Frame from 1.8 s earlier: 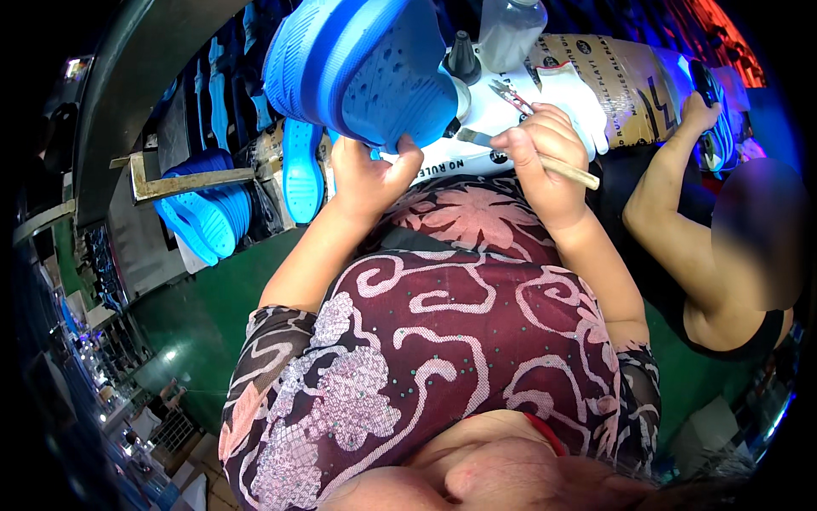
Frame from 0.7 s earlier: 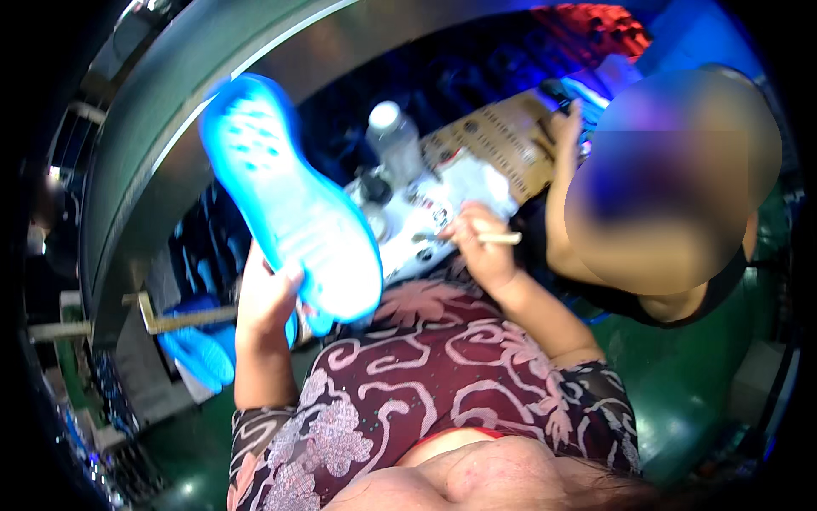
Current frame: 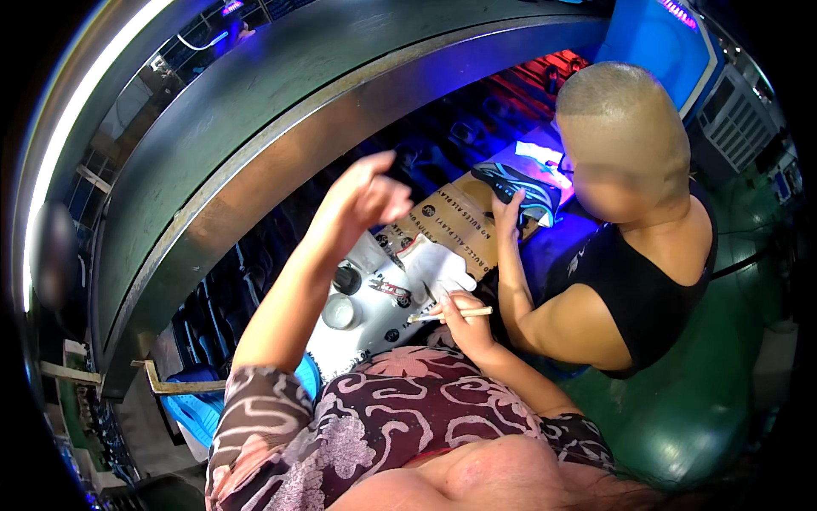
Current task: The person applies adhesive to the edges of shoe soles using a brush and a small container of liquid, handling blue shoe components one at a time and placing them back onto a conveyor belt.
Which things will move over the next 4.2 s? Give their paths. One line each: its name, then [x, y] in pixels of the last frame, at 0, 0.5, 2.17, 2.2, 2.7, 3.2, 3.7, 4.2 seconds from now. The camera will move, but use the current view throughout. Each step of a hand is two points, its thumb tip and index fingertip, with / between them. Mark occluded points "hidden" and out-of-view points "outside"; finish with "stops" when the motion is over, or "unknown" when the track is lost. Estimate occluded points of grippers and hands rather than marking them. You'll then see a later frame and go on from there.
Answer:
wooden-handled glue brush: [453, 314] [420, 294] [388, 335] [388, 335] [388, 328] [384, 338] [399, 346] hidden
blue shoe sole: hidden [309, 360] [282, 294] [283, 295] [290, 305] [282, 317] [323, 330] [403, 265]
left hand: [364, 173]/[388, 162] [299, 396]/[290, 387] [335, 339]/[319, 326] [334, 339]/[318, 327] [333, 344]/[321, 327] [331, 340]/[316, 319] [332, 334]/[312, 308] [373, 346]/[390, 280]
right hand: [442, 299]/[437, 314] [408, 284]/[408, 294] [368, 330]/[379, 333] [369, 329]/[380, 332] [367, 328]/[377, 329] [363, 336]/[377, 338] [370, 335]/[383, 339] [432, 308]/[440, 316]

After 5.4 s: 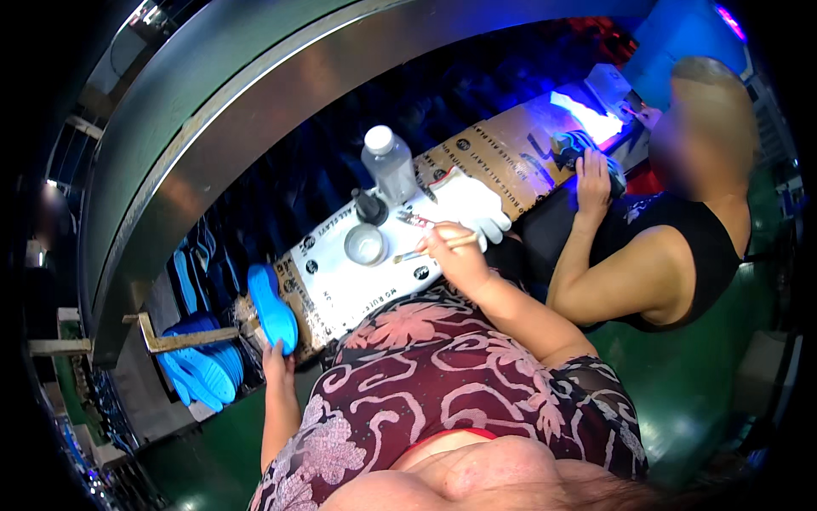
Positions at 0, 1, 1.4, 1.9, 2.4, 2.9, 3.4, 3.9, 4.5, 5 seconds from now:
wooden-handled glue brush: [437, 248] [397, 276] [397, 275] [403, 275] [404, 274] [434, 266] [488, 261] [470, 259] hidden hidden
blue shoe sole: [272, 309] [290, 230] [296, 234] [277, 242] [272, 251] [234, 231] outside hidden hidden hidden
left hand: [277, 339]/[274, 338] [333, 281]/[330, 269] [334, 285]/[332, 271] [334, 284]/[333, 272] [334, 281]/[329, 269] [309, 282]/[285, 257] outside/[533, 5] [316, 239]/[324, 225] [198, 404]/[203, 403] [186, 377]/[196, 373]
right hand: [426, 234]/[422, 248] [378, 268]/[388, 274] [375, 264]/[388, 270] [380, 272]/[393, 273] [380, 265]/[393, 274] [415, 249]/[416, 266] [474, 244]/[473, 258] [467, 239]/[459, 257] [269, 299]/[261, 301] [232, 375]/[232, 334]

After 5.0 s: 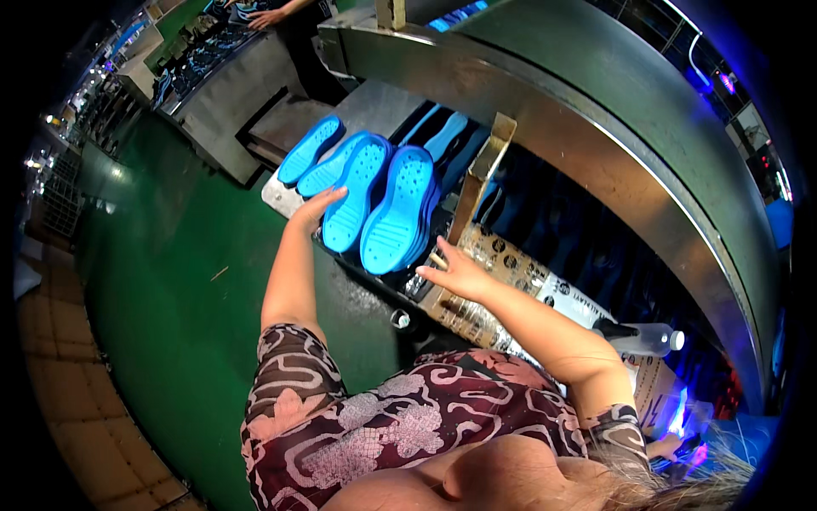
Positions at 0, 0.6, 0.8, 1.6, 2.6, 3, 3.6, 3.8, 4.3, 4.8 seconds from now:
wooden-handled glue brush: hidden [437, 267] [449, 289] [528, 315] [616, 362] [616, 375] [602, 354] [607, 356] [624, 367] [621, 392]
stack of blue shoe soles: [406, 220] [409, 263] [426, 299] [529, 311] [621, 349] stops
stack of blue shoe soles: [357, 197] [354, 262] [372, 302] [481, 283] [551, 296] stops
blue shoe sole: [398, 210] [405, 261] [420, 298] [517, 295] [502, 275] [519, 277] [558, 287] [552, 282] [596, 283] [623, 317]
blue shoe sole: [354, 192] [354, 262] [372, 305] [483, 278] [553, 294] stops
left hand: [346, 188]/[337, 188] [351, 271]/[352, 258] [367, 312]/[362, 297] [463, 263]/[448, 252] [465, 315]/[460, 280] [496, 322]/[494, 295] [534, 337]/[534, 314] [533, 333]/[531, 311] [568, 333]/[568, 307] [589, 345]/[597, 319]
right hand: [420, 270]/[444, 238] [416, 273]/[425, 259] [430, 314]/[437, 280] [510, 321]/[508, 312] [636, 355]/[621, 341] [627, 370]/[612, 366] [599, 344]/[595, 346] [606, 348]/[602, 350] [631, 357]/[618, 356] [620, 380]/[616, 380]

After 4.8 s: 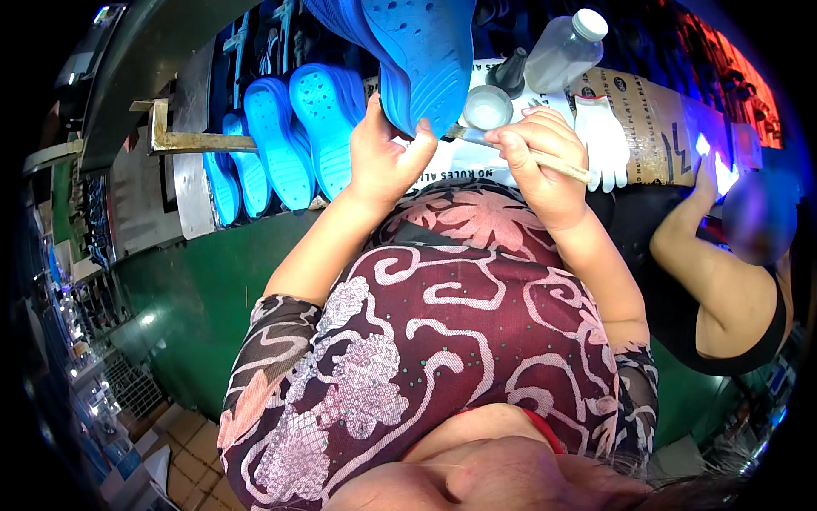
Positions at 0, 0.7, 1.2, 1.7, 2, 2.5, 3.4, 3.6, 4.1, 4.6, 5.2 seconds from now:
wooden-handled glue brush: [521, 152] [526, 156] [516, 154] [529, 162] [545, 163] [544, 161] [544, 158] [533, 146] [525, 145] [497, 153] [489, 155]
blue shoe sole: [415, 57] [370, 64] [335, 87] [392, 147] [318, 76] [735, 107] hidden hidden hidden hidden hidden
blue shoe sole: [278, 143] [278, 143] [278, 143] [278, 143] [278, 143] [278, 143] [278, 143] [241, 152] [216, 165] [287, 75] [350, 74]
left hand: [425, 123]/[403, 88] [420, 132]/[392, 94] [424, 134]/[405, 101] [414, 137]/[406, 105] [414, 121]/[391, 79] [716, 115]/[698, 82] [249, 185]/[226, 167] [267, 192]/[247, 180] [235, 187]/[244, 177] [357, 140]/[346, 117] [385, 147]/[378, 116]
right hand: [496, 136]/[499, 140] [497, 137]/[505, 142] [484, 139]/[493, 145] [483, 135]/[494, 145] [521, 135]/[528, 153] [590, 160]/[580, 169] [540, 138]/[527, 150] [530, 122]/[517, 137] [524, 120]/[510, 135] [487, 120]/[474, 140] [461, 131]/[470, 145]

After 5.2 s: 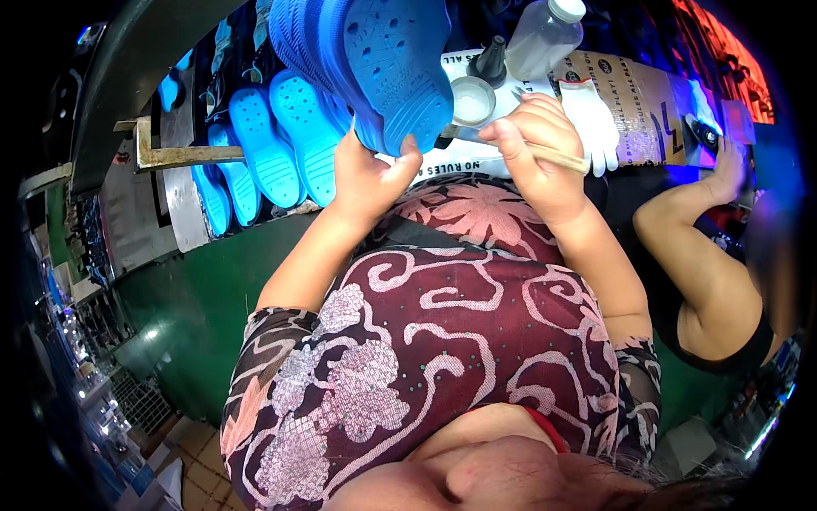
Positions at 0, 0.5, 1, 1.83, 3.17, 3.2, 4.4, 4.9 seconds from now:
wooden-handled glue brush: [517, 147] [505, 152] [516, 159] [592, 168] [531, 148] [530, 148] [515, 164] [511, 165]
blue shoe sole: [380, 70] [365, 75] [368, 94] [584, 29] hidden hidden hidden hidden
blue shoe sole: [308, 135] [308, 135] [308, 135] hidden [295, 144] [293, 144] [367, 75] [360, 81]
left hand: [409, 142]/[401, 112] [408, 140]/[398, 114] [416, 136]/[415, 113] [435, 158]/[441, 61] [289, 179]/[271, 170] [289, 177]/[271, 169] [402, 140]/[375, 95] [400, 141]/[376, 101]
right hand: [491, 126]/[497, 138] [482, 140]/[493, 144] [489, 138]/[500, 149] [585, 143]/[575, 157] [523, 123]/[513, 141] [522, 122]/[513, 141] [490, 141]/[495, 156] [478, 149]/[490, 153]

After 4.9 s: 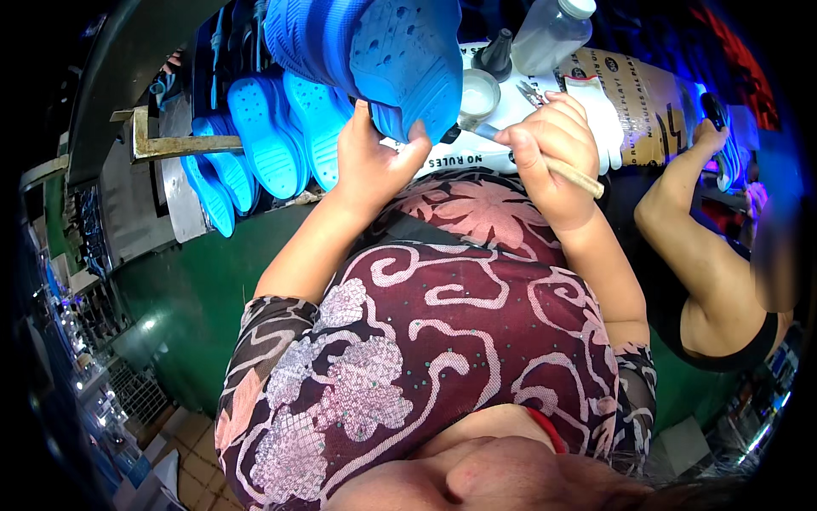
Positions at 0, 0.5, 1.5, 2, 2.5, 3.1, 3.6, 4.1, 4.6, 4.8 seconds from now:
wooden-handled glue brush: [532, 156] [515, 159] [578, 161] [597, 173] [565, 162] [520, 141] [511, 121] [468, 143] [468, 140] [482, 141]
blue shoe sole: [383, 64] [356, 81] outside hidden hidden hidden hidden hidden hidden hidden
blue shoe sole: [264, 138] [264, 138] [264, 138] [264, 138] [264, 138] [247, 144] [267, 106] [339, 55] [345, 61] [338, 65]
left hand: [419, 128]/[397, 85] [427, 128]/[422, 101] [385, 97]/[353, 27] unknown
right hand: [500, 138]/[511, 143] [487, 142]/[501, 150] [568, 132]/[556, 146] [603, 149]/[586, 160] [563, 138]/[549, 149] [506, 119]/[496, 134] [506, 91]/[489, 114] [442, 122]/[450, 135] [443, 124]/[454, 136] [451, 123]/[459, 136]

